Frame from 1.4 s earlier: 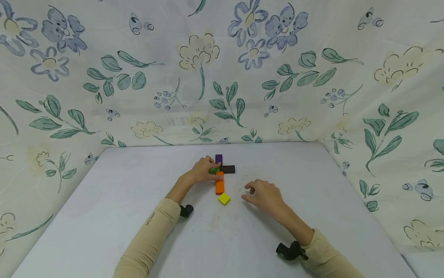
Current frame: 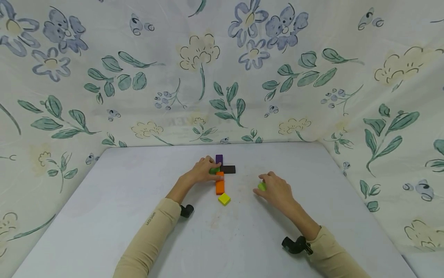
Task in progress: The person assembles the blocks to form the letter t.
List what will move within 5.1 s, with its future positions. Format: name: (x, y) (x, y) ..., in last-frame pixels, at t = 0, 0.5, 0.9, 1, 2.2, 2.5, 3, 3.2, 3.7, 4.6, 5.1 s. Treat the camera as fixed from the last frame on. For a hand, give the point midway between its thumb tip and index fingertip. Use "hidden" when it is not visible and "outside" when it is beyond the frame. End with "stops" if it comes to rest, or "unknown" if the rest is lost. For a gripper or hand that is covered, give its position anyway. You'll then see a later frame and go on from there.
light green rectangular block: (262, 187) (263, 187) (264, 187) (264, 187) (265, 188) (265, 188) (265, 186) (265, 185) (263, 185) (256, 188) (252, 192)
right hand: (250, 185) (254, 186) (255, 187) (255, 187) (258, 189) (258, 188) (259, 186) (257, 185) (254, 184) (247, 189) (242, 193)

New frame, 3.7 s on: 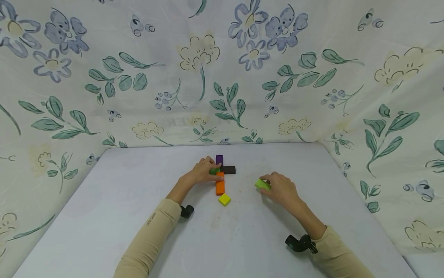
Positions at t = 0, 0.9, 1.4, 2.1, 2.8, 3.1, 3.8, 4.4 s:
light green rectangular block: (263, 185) (257, 189) (252, 193) (245, 198) (241, 201) stops
right hand: (254, 185) (247, 190) (242, 194) (235, 199) (231, 202) stops

